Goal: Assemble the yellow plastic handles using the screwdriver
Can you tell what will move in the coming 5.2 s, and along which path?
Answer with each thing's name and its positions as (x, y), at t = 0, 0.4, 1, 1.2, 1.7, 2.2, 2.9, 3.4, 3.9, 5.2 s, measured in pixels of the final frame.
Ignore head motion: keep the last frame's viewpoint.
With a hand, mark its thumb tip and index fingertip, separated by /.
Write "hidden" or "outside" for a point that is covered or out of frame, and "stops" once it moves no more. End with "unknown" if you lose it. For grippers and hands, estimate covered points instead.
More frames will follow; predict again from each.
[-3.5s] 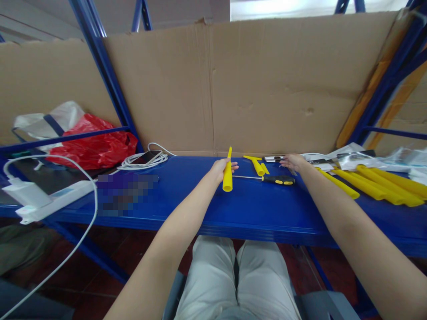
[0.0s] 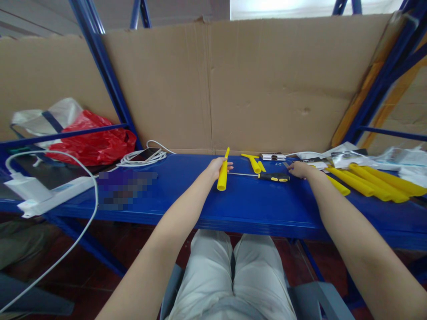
yellow T-shaped plastic handle: (223, 172) (222, 173) (219, 174) (217, 174) (214, 172) stops
black and yellow screwdriver: (264, 176) (264, 176) (264, 176) (266, 174) (274, 169) (276, 165) (275, 165) (275, 164) stops
left hand: (226, 159)/(228, 159) (226, 160)/(229, 159) (225, 161)/(230, 163) (224, 161)/(229, 162) (219, 160)/(225, 161) stops
right hand: (290, 171)/(286, 172) (270, 167)/(278, 173) (266, 182)/(268, 179) (270, 179)/(271, 174) (280, 173)/(279, 168) (281, 170)/(280, 165) (281, 170)/(281, 165) (281, 170)/(281, 164) (281, 170)/(282, 165) (277, 166)/(277, 162)

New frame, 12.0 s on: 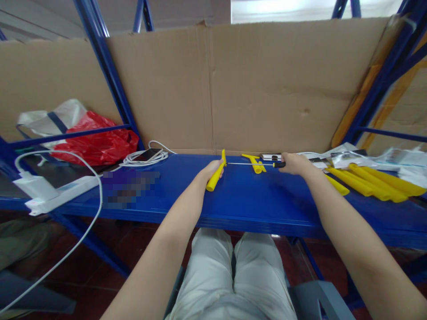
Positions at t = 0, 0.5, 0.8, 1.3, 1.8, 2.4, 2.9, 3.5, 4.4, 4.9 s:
right hand: (280, 168)/(281, 163) (282, 169)/(281, 166) (279, 170)/(280, 167) (280, 172)/(281, 168) (279, 172)/(282, 172) (278, 172)/(282, 172) (281, 171)/(280, 167) stops

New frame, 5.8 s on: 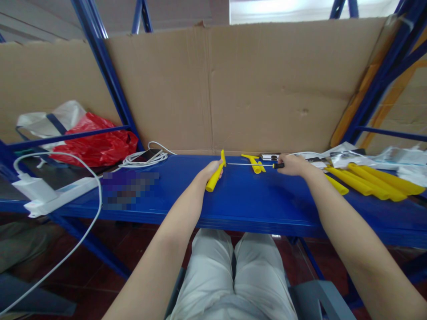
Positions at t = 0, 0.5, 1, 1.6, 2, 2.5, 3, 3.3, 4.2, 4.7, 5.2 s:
yellow T-shaped plastic handle: (217, 173) (216, 173) (217, 173) (217, 173) (218, 173) (233, 176) (237, 178) (238, 178) (237, 177) (234, 176) (233, 176)
black and yellow screwdriver: (276, 165) (276, 166) (276, 167) (278, 166) (271, 171) (257, 176) stops
left hand: (222, 160)/(224, 167) (222, 160)/(225, 167) (222, 160)/(225, 167) (222, 160)/(225, 167) (223, 159)/(226, 166) (240, 158)/(245, 164) (247, 160)/(252, 165) (249, 161)/(252, 166) (249, 162)/(252, 167) (242, 157)/(247, 162) (240, 158)/(245, 162)
right hand: (279, 168)/(278, 165) (280, 169)/(279, 165) (280, 170)/(279, 168) (279, 169)/(280, 168) (275, 175)/(274, 175) (252, 175)/(251, 170) (252, 166)/(251, 165) (254, 166)/(252, 166) (255, 167)/(254, 168) (268, 157)/(267, 158) (281, 159)/(279, 160)

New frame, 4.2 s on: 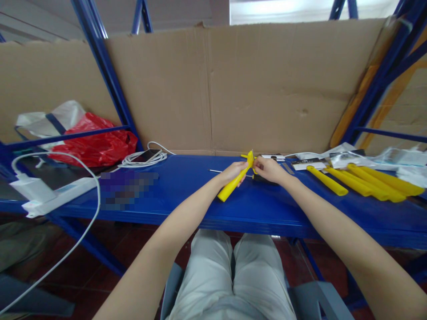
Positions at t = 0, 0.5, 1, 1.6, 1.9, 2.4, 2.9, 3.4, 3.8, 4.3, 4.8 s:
yellow T-shaped plastic handle: (237, 178) (233, 176) (233, 176) (232, 175) (231, 174) (232, 172) (250, 171) (274, 165) (258, 162) (223, 167) (225, 173)
left hand: (249, 162)/(252, 168) (241, 157)/(246, 163) (240, 158)/(245, 162) (237, 156)/(242, 160) (237, 157)/(242, 161) (236, 155)/(243, 163) (259, 158)/(263, 167) (276, 156)/(282, 159) (263, 153)/(266, 152) (227, 160)/(225, 153) (230, 164)/(227, 154)
right hand: (255, 167)/(254, 168) (268, 158)/(266, 159) (280, 160)/(279, 161) (281, 166)/(280, 167) (280, 168)/(279, 168) (283, 167)/(282, 166) (282, 165)/(282, 164) (294, 157)/(291, 159) (281, 166)/(275, 165) (276, 169)/(272, 166) (275, 163)/(275, 164)

